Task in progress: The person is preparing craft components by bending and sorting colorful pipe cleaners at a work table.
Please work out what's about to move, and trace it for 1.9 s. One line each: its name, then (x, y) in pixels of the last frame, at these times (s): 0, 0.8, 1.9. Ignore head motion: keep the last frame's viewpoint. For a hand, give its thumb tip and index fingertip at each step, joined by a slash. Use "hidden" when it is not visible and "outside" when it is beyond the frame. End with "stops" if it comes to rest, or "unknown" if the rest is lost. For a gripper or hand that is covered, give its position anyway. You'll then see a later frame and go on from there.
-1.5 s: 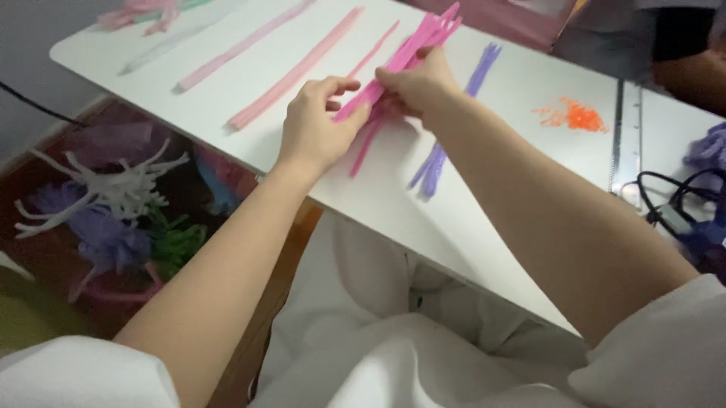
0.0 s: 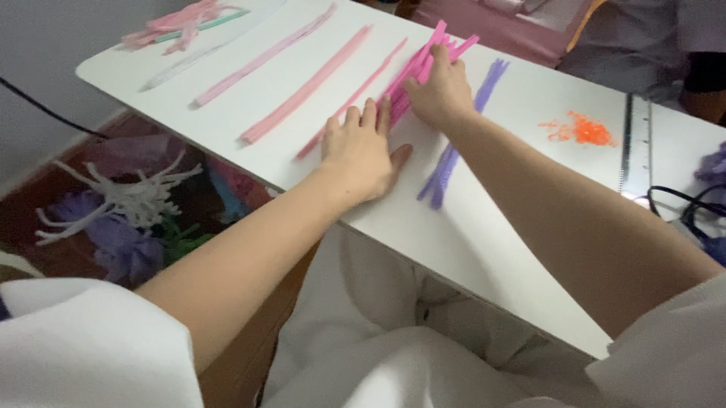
right hand: (412, 77)/(431, 44) (386, 75)/(392, 54) (414, 76)/(421, 49)

